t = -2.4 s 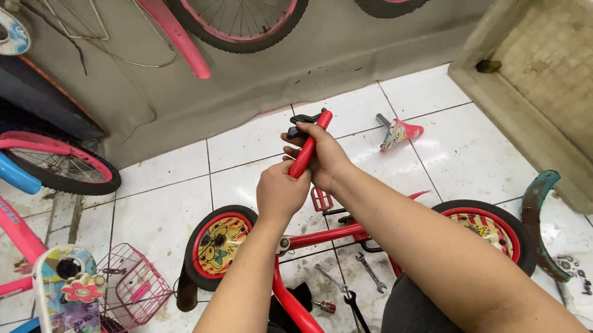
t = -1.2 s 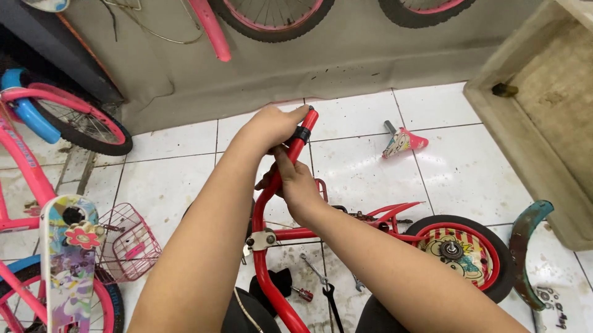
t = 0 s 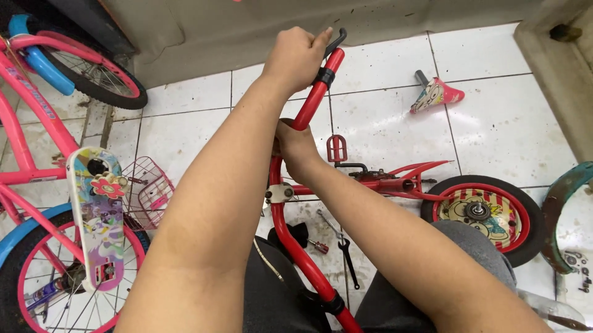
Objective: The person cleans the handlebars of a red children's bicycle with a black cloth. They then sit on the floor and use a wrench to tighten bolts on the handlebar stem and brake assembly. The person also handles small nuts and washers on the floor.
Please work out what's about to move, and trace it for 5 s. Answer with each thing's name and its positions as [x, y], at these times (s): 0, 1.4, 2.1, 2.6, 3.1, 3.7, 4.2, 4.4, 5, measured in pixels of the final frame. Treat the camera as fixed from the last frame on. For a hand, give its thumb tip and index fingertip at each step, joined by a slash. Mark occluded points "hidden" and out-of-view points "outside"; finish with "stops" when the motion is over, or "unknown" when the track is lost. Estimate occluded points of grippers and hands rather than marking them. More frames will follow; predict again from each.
red children's bicycle: [320, 189] [357, 186] [360, 185] [355, 181] stops
black brake lever: [323, 72] [330, 72] [329, 68] [314, 60] [317, 71] [306, 73] [308, 74] [311, 67] [307, 74]
left hand: [326, 32]/[315, 69] [318, 53]/[309, 74] [313, 40]/[310, 64] [304, 39]/[302, 64] [300, 41]/[302, 64] [293, 58]/[291, 79] [291, 48]/[296, 72] [296, 37]/[293, 58] [288, 42]/[289, 69]
right hand: [269, 123]/[278, 137] [273, 120]/[274, 125] [276, 113]/[275, 122] [267, 109]/[266, 117] [270, 116]/[274, 122] [264, 113]/[271, 120] [269, 114]/[268, 121] [266, 106]/[268, 115] [266, 112]/[270, 119]

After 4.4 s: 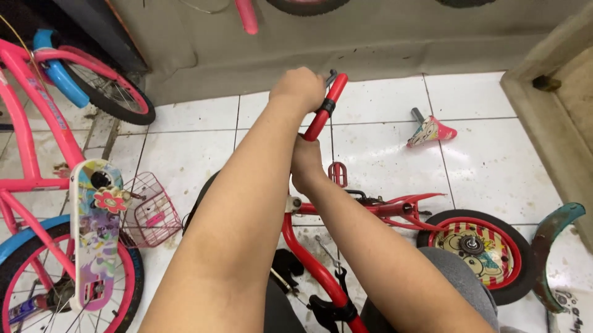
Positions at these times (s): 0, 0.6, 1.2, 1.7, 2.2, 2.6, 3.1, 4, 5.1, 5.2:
red children's bicycle: [366, 211] [363, 212] [367, 215] [320, 218] [332, 216] [331, 217] [327, 215] [333, 215] stops
black brake lever: [327, 103] [324, 109] [314, 112] [302, 113] [301, 111] [306, 108] [310, 103] [309, 105] stops
left hand: [317, 76]/[312, 94] [310, 81]/[308, 104] [306, 77]/[308, 105] [281, 130]/[281, 132] [291, 137]/[298, 152] [297, 141]/[300, 174] stops
right hand: [285, 135]/[286, 143] [284, 139]/[286, 147] [286, 141]/[287, 149] [283, 139]/[286, 145] [302, 111]/[298, 119] [303, 112]/[299, 116] [305, 104]/[303, 111] [301, 107]/[305, 114] [314, 99]/[312, 108] [311, 103]/[311, 106]

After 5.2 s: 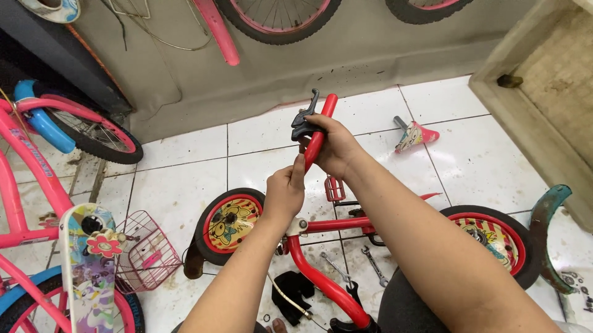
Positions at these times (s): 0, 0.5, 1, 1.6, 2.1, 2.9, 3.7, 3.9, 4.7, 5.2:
right hand: [309, 118]/[308, 120] [303, 127]/[292, 116] [301, 131]/[297, 111] [309, 123]/[304, 133] [317, 108]/[303, 127] [320, 114]/[304, 126] [299, 123]/[305, 131] [298, 123]/[305, 131] [331, 111]/[309, 110] [325, 102]/[318, 111]

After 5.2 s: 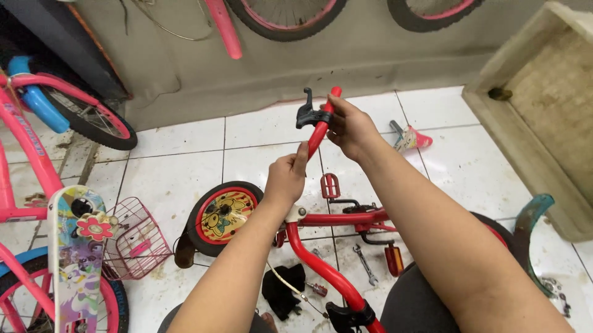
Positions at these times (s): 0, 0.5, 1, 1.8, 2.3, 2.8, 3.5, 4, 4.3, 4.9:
red children's bicycle: [343, 219] [343, 218] [333, 217] [331, 208] [340, 213] [348, 217] [345, 215] [348, 210] stops
black cloth: [284, 289] [284, 289] [284, 289] [282, 270] [295, 276] [330, 207] [336, 113] [331, 108] [334, 115] [361, 100]
left hand: [305, 143]/[309, 174] [311, 142]/[311, 170] [315, 150]/[311, 160] [299, 172]/[298, 162] [300, 177]/[297, 166] [296, 182]/[297, 162] [311, 162]/[307, 173] [311, 162]/[308, 169] stops
right hand: [332, 93]/[323, 103] [344, 126]/[340, 136] [321, 220]/[323, 222] [299, 286]/[286, 274] [320, 262]/[314, 246] [345, 179]/[334, 180] [328, 105]/[334, 101] [345, 81]/[336, 92] [329, 104]/[334, 90] [365, 83]/[355, 90]

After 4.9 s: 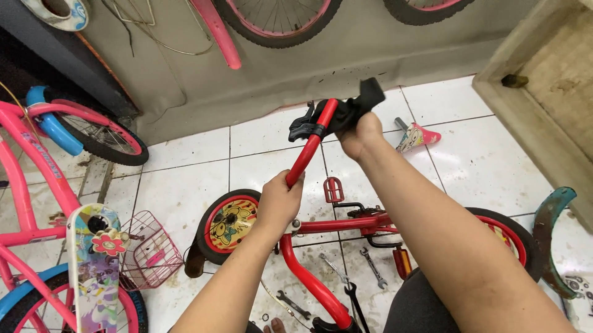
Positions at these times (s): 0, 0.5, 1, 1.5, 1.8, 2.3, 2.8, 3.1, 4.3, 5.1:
black brake lever: [304, 127] [300, 129] [299, 127] [295, 127] [298, 119] [295, 125] [285, 130] [289, 130] [298, 122] [297, 124]
black cloth: [352, 108] [322, 127] [318, 118] [314, 125] [306, 124] [309, 126] [303, 129] [307, 125] [313, 118] [314, 116]
left hand: [303, 174]/[303, 182] [302, 174]/[303, 182] [301, 176]/[301, 182] [299, 175]/[299, 179] [297, 177]/[297, 179] [295, 178]/[296, 178] [295, 174]/[293, 175] [298, 174]/[295, 175] [299, 176]/[301, 180] [299, 176]/[301, 179]
right hand: [356, 90]/[347, 97] [319, 111]/[330, 108] [342, 93]/[324, 106] [310, 115]/[308, 121] [314, 117]/[307, 119] [304, 119]/[311, 124] [298, 118]/[300, 124] [294, 122]/[304, 124] [304, 111]/[320, 114] [303, 110]/[323, 116]

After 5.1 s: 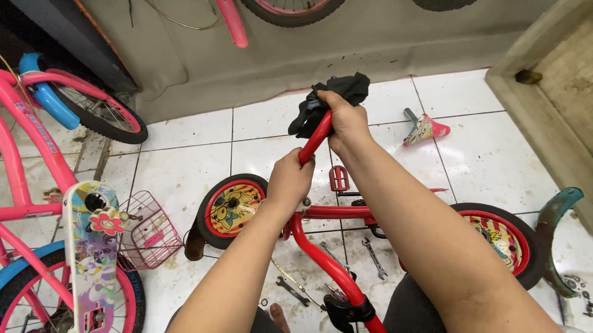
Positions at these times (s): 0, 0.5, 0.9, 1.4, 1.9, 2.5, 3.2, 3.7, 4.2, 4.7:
black brake lever: [310, 105] [308, 106] [308, 106] [320, 103] [320, 103] [322, 98] [323, 106] stops
black cloth: [332, 97] [333, 94] [334, 93] [354, 100] [373, 95] [351, 88] [390, 71] [349, 81] [362, 96] [349, 88]
right hand: [319, 91]/[338, 99] [312, 96]/[328, 99] [313, 95]/[327, 98] [370, 80]/[361, 93] [394, 63]/[378, 75] [335, 84]/[337, 85] [428, 58]/[396, 46] [344, 82]/[340, 84] [372, 70]/[358, 79] [354, 74]/[353, 85]

